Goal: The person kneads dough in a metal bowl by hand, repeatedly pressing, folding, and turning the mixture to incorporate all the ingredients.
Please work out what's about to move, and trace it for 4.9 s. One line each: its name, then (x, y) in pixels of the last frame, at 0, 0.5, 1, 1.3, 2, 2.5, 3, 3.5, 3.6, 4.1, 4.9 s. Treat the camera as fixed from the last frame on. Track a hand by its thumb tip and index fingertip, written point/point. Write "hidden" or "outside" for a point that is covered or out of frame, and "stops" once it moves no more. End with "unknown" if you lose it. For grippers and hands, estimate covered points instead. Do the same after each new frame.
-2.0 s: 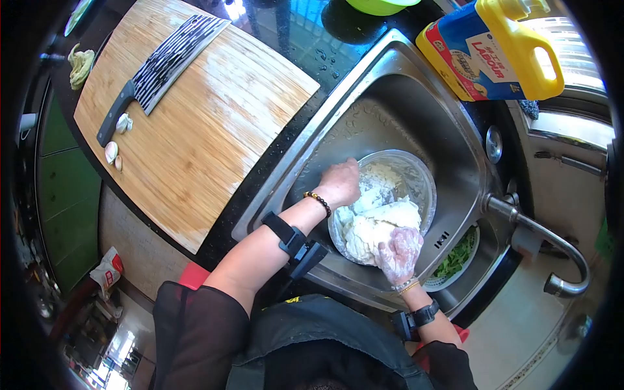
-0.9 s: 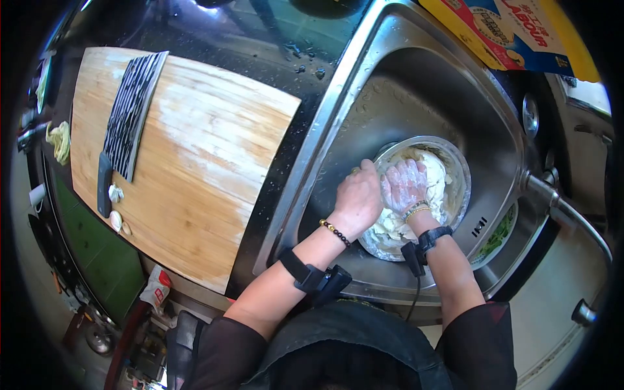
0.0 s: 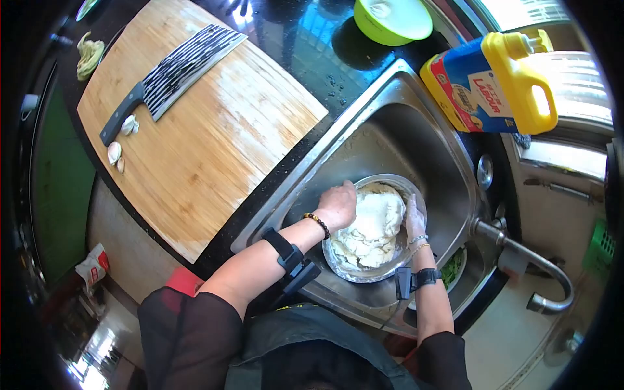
white dough: (372, 224) (370, 227) (367, 247) (365, 239) (368, 230) (366, 232) (354, 239) (370, 250) (367, 249) (362, 245) (372, 224)
right hand: (414, 197)/(403, 206) (387, 214)/(398, 206) (367, 279)/(376, 269) (352, 266)/(356, 263) (346, 249)/(346, 246) (353, 254)/(358, 251) (348, 209)/(354, 197) (387, 269)/(394, 251) (390, 267)/(398, 250) (367, 268)/(378, 255) (353, 217)/(359, 210)

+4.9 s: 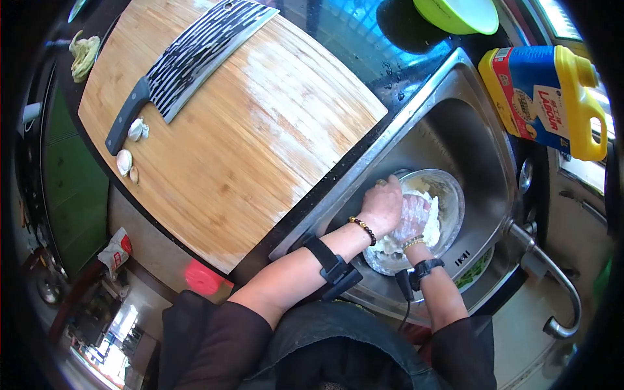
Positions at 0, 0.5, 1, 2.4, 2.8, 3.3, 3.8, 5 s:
white dough: (411, 219) (413, 220) (401, 227) (410, 248) (410, 232) (416, 221) (416, 224) (417, 236)
right hand: (393, 211)/(399, 204) (393, 193)/(398, 187) (397, 189)/(417, 178) (415, 269)/(421, 271) (400, 249)/(406, 244) (389, 209)/(392, 199) (425, 224)/(434, 216) (428, 258)/(446, 249)

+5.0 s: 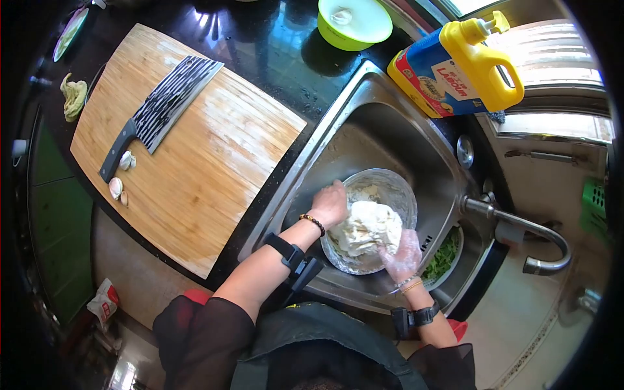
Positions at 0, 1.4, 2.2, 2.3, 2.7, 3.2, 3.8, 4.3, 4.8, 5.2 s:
white dough: (369, 227) (363, 215) (356, 226) (352, 231) (358, 237) (365, 230) (371, 216) (373, 215) (377, 215) (370, 221)
right hand: (385, 245)/(398, 232) (370, 226)/(371, 225) (340, 205)/(351, 190) (344, 213)/(355, 200) (361, 254)/(374, 255) (348, 246)/(356, 248) (344, 227)/(350, 227) (347, 213)/(351, 211) (331, 226)/(340, 201) (383, 245)/(386, 227)

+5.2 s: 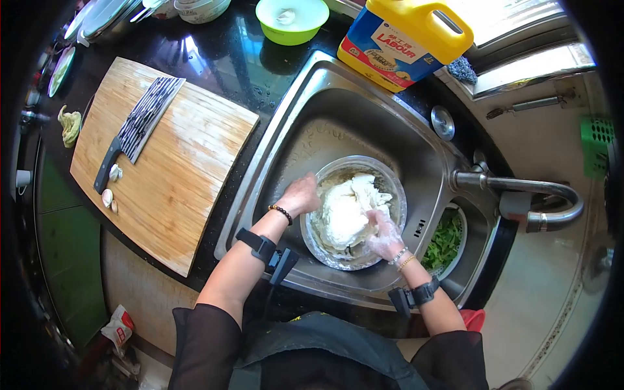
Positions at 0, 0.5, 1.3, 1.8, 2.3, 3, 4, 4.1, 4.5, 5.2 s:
white dough: (351, 211) (353, 208) (356, 207) (353, 205) (348, 209) (360, 197) (350, 208) (350, 208) (354, 202) (345, 214)
right hand: (369, 233)/(369, 215) (331, 239)/(349, 241) (327, 234)/(330, 232) (323, 236)/(332, 235) (359, 198)/(372, 189) (377, 215)/(391, 193) (342, 238)/(353, 232) (340, 236)/(350, 230) (328, 221)/(334, 218) (335, 180)/(344, 173)

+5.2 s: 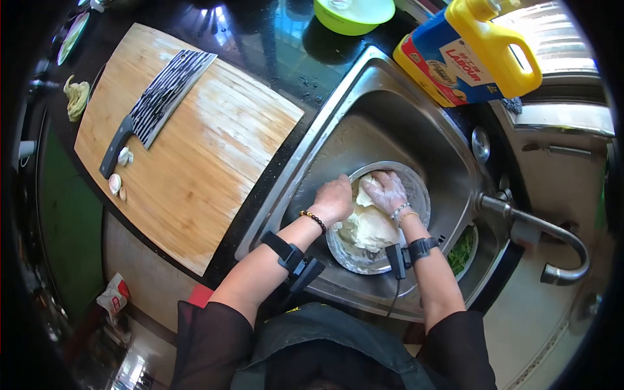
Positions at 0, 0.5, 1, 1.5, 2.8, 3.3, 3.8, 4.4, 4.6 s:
white dough: (371, 220) (373, 229) (371, 226) (371, 217) (365, 233) (372, 229) (377, 224) (376, 217) (376, 215)
right hand: (367, 185)/(375, 178) (384, 236)/(394, 224) (368, 242)/(377, 250) (356, 215)/(364, 219) (359, 214)/(370, 200) (381, 260)/(383, 254) (367, 256)/(370, 253) (347, 235)/(349, 229) (344, 235)/(350, 227)

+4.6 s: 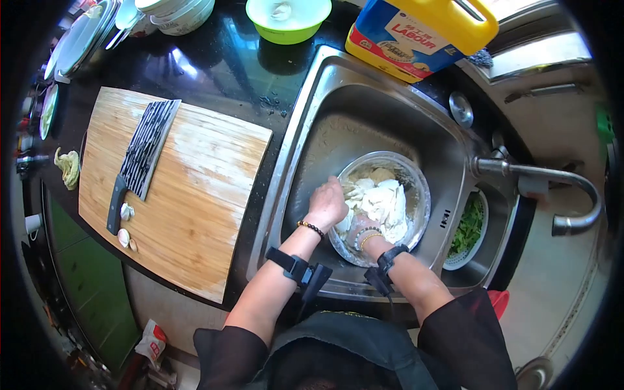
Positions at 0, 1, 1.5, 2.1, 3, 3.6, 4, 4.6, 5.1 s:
white dough: (376, 206) (377, 206) (370, 211) (371, 211) (374, 205) (370, 216) (372, 214) (369, 221) (373, 218)
right hand: (349, 233)/(354, 224) (346, 232)/(344, 223) (370, 246)/(367, 233) (361, 253)/(366, 249) (360, 237)/(360, 234) (378, 193)/(382, 185) (390, 208)/(410, 185) (396, 240)/(407, 220) (379, 246)/(390, 231)

